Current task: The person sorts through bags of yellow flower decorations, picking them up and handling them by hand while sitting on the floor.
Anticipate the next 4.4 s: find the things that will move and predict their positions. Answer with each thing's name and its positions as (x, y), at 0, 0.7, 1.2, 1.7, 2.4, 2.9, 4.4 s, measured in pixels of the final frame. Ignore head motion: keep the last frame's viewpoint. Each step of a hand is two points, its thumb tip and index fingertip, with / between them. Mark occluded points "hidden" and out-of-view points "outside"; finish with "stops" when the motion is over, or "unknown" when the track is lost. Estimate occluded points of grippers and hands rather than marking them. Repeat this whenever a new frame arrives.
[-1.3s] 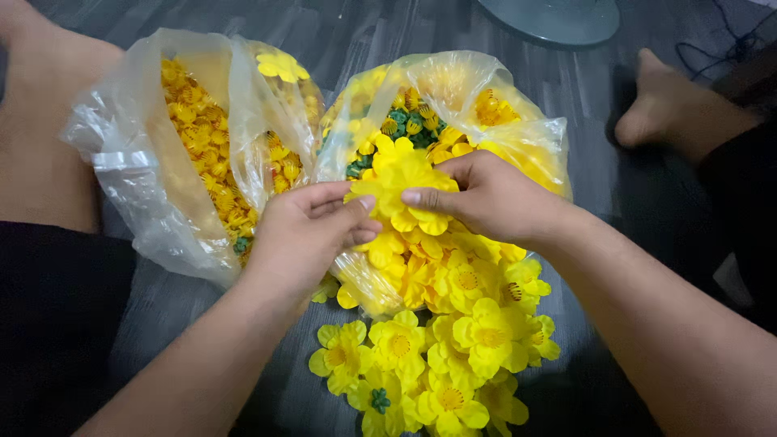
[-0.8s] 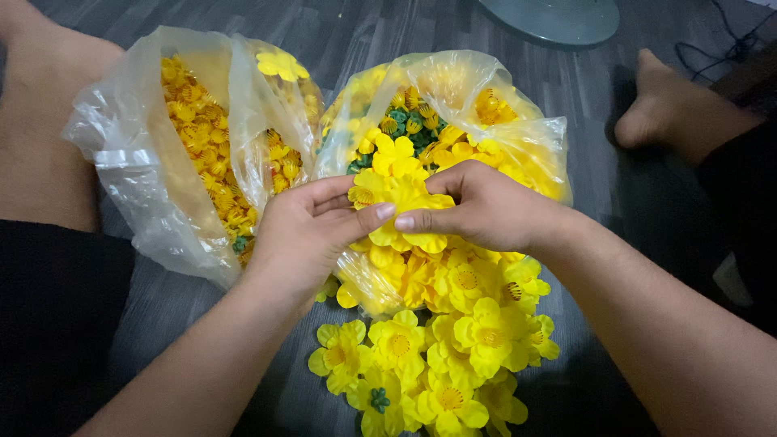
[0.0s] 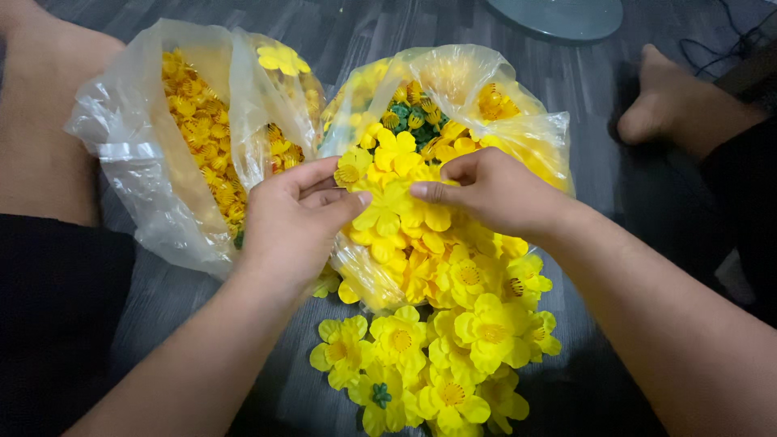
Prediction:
yellow fabric flower: (386, 203) (389, 207) (397, 189) (398, 186) (395, 202) (395, 192) (394, 203)
left hand: (373, 203)/(351, 164) (391, 196)/(368, 162) (390, 199)/(376, 169) (394, 209)/(393, 183) (398, 217)/(391, 196) stops
right hand: (413, 192)/(436, 215) (392, 213)/(406, 222) (413, 190)/(411, 192) (413, 189)/(406, 202) (411, 199)/(395, 203) (406, 196)/(395, 213) (402, 211)/(400, 213)

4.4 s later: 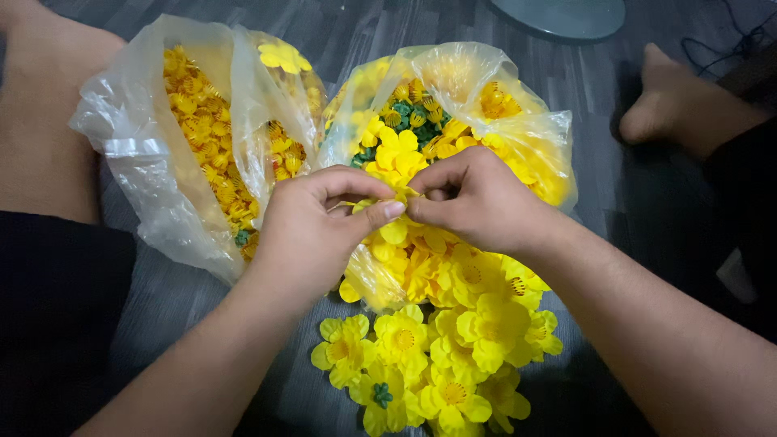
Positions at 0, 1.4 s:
right hand: (404, 210)/(401, 211) (422, 191)/(443, 199)

